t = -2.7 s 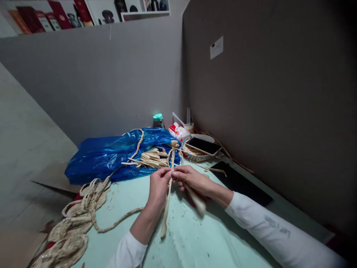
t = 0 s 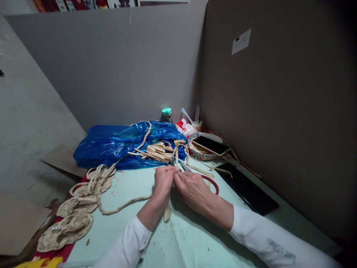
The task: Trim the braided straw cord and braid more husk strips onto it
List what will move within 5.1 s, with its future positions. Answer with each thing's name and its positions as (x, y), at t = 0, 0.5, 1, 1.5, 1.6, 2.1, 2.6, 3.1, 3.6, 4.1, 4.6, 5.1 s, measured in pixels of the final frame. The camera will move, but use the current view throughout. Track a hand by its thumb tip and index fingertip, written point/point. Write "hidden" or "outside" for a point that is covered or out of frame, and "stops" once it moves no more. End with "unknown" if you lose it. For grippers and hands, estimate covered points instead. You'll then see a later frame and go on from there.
braided straw cord: (177, 170) (190, 168) (179, 167) (180, 166) (181, 166) (182, 162) (184, 162) (180, 168) (177, 168) (178, 166) (188, 168) (193, 172)
left hand: (178, 170)/(181, 173) (193, 172)/(192, 176) (182, 167)/(183, 170) unknown
right hand: (182, 182)/(177, 183) (187, 154)/(191, 164) (178, 164)/(179, 171) (180, 164)/(184, 173) (181, 164)/(184, 174) (184, 162)/(183, 171) (186, 159)/(185, 167) (184, 170)/(181, 169) (183, 178)/(180, 179) (185, 160)/(187, 167) (191, 152)/(196, 161) (190, 155)/(193, 166)

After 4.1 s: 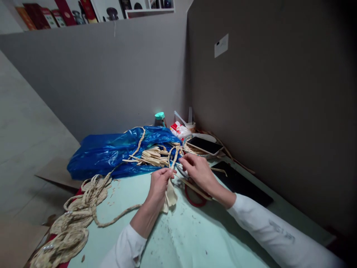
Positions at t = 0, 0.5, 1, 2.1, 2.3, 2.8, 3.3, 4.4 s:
braided straw cord: (172, 170) (182, 171) (187, 174) (165, 183) (165, 184) (169, 182) (172, 179) (167, 185)
left hand: (176, 171)/(177, 174) (184, 173)/(184, 177) (188, 181)/(191, 189) (167, 187)/(165, 180) (166, 185)/(164, 181) (162, 187)/(166, 191) (173, 192)/(179, 192) (170, 186)/(173, 193)
right hand: (179, 163)/(181, 170) (183, 155)/(190, 163) (183, 158)/(188, 169) (163, 188)/(169, 195) (164, 187)/(173, 196) (170, 182)/(174, 196) (170, 179)/(173, 186) (171, 186)/(167, 183)

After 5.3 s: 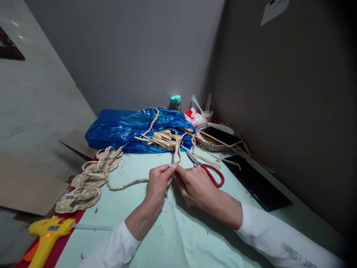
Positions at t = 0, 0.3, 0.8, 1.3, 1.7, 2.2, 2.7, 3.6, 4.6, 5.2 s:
braided straw cord: (176, 164) (178, 163) (177, 165) (177, 164) (181, 162) (180, 160) (174, 164) (186, 166) (179, 163) (182, 161)
left hand: (179, 166)/(178, 172) (181, 165)/(181, 168) (182, 169)/(182, 167) (175, 168)/(172, 165) (178, 170)/(182, 171) (179, 164)/(179, 166) (176, 165)/(176, 171) (191, 173)/(191, 176) (178, 167)/(175, 168) (179, 168)/(181, 168)
right hand: (179, 178)/(177, 177) (181, 157)/(184, 168) (178, 163)/(178, 167) (179, 164)/(184, 174) (183, 159)/(180, 167) (180, 160)/(182, 170) (182, 167)/(180, 166) (185, 154)/(184, 161) (180, 164)/(184, 173) (182, 159)/(181, 165)

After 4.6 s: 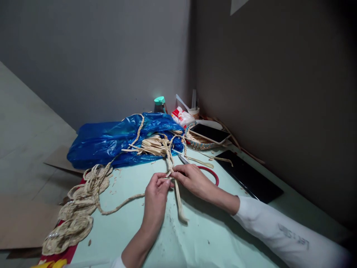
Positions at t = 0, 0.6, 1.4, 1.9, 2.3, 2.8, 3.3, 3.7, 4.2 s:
braided straw cord: (171, 173) (173, 170) (166, 175) (165, 174) (160, 173) (161, 172) (168, 174) stops
thin pale husk strip: (199, 162) (199, 162) (199, 162) (194, 160) (190, 159) (172, 178) (177, 176) stops
left hand: (171, 178)/(168, 178) (171, 179)/(174, 178) (169, 175)/(168, 181) (168, 174)/(167, 177) (163, 172)/(165, 174) (163, 173)/(166, 174) (169, 175)/(171, 176) (172, 176)/(172, 176) (172, 176)/(172, 176)
right hand: (172, 173)/(177, 182) (173, 169)/(173, 175) (174, 175)/(175, 180) (194, 156)/(194, 156) (190, 161)/(186, 161) (171, 176)/(179, 185) (180, 179)/(188, 186) (186, 182)/(190, 189) (186, 184)/(191, 189)

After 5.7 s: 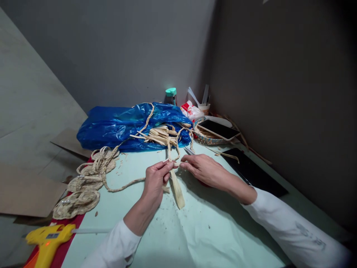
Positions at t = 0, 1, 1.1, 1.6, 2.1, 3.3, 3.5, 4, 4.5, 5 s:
braided straw cord: (173, 162) (173, 163) (173, 163) (175, 164) (181, 160) (177, 163) (175, 163) (173, 162) (176, 165) (181, 161)
left hand: (175, 163)/(176, 162) (176, 166)/(176, 167) (178, 166)/(177, 166) (176, 166)/(173, 164) (185, 174)/(190, 174) (180, 167)/(180, 171) (177, 165)/(177, 169) (179, 165)/(177, 166) (179, 166)/(173, 161) (186, 174)/(191, 174)
right hand: (182, 164)/(184, 167) (175, 164)/(177, 171) (173, 165)/(174, 171) (175, 164)/(186, 174) (180, 160)/(181, 168) (184, 168)/(180, 164) (184, 171)/(183, 171) (178, 169)/(180, 174) (176, 166)/(186, 176) (182, 159)/(179, 164)

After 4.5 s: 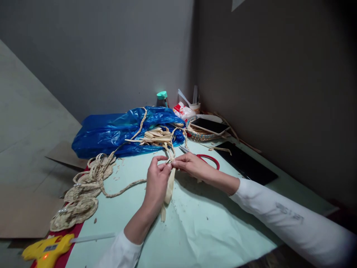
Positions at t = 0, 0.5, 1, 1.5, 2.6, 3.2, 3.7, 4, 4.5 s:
braided straw cord: (171, 162) (175, 157) (173, 156) (171, 160) (167, 158) (170, 160) (159, 157) (153, 157) (151, 156)
left hand: (174, 163)/(168, 159) (181, 170)/(186, 169) (178, 160)/(180, 164) (178, 164)/(178, 163) (170, 158)/(171, 162) (174, 160)/(170, 166) (164, 156)/(161, 162) (158, 154)/(156, 162) (156, 153)/(155, 162)
right hand: (171, 163)/(181, 171) (175, 155)/(174, 161) (173, 157)/(176, 166) (176, 159)/(172, 161) (169, 160)/(169, 166) (174, 162)/(175, 168) (181, 148)/(179, 154) (182, 146)/(176, 148) (165, 137)/(164, 136)

